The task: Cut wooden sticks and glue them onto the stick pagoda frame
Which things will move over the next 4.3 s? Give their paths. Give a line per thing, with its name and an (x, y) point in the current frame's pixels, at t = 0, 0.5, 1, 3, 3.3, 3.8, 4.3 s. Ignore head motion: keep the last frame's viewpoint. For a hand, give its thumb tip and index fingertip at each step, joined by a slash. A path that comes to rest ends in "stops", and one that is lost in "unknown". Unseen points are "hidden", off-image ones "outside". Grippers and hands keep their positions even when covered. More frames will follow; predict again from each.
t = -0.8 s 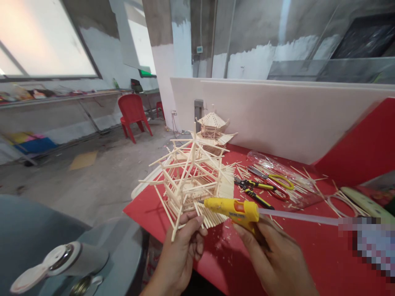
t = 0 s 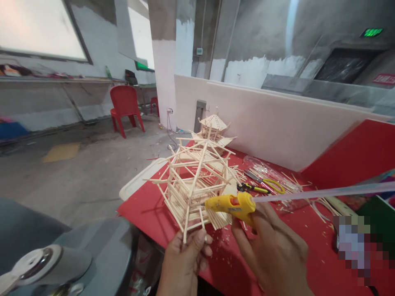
yellow hot glue gun: (236, 205) (231, 205) (230, 205) (276, 237) (281, 234) stops
short wooden stick: (202, 219) (202, 224) (202, 221) (207, 220) (206, 217) (206, 211) (207, 211)
left hand: (208, 230)/(201, 230) (204, 237)/(201, 234) (204, 229)/(203, 235) (213, 229)/(207, 235) (213, 225)/(207, 238) (210, 221)/(202, 242) (205, 213)/(202, 218)
right hand: (240, 216)/(244, 210) (236, 214)/(245, 216) (237, 216)/(244, 213) (279, 240)/(281, 251) (251, 249)/(246, 238) (218, 232)/(212, 227) (217, 229)/(216, 225)

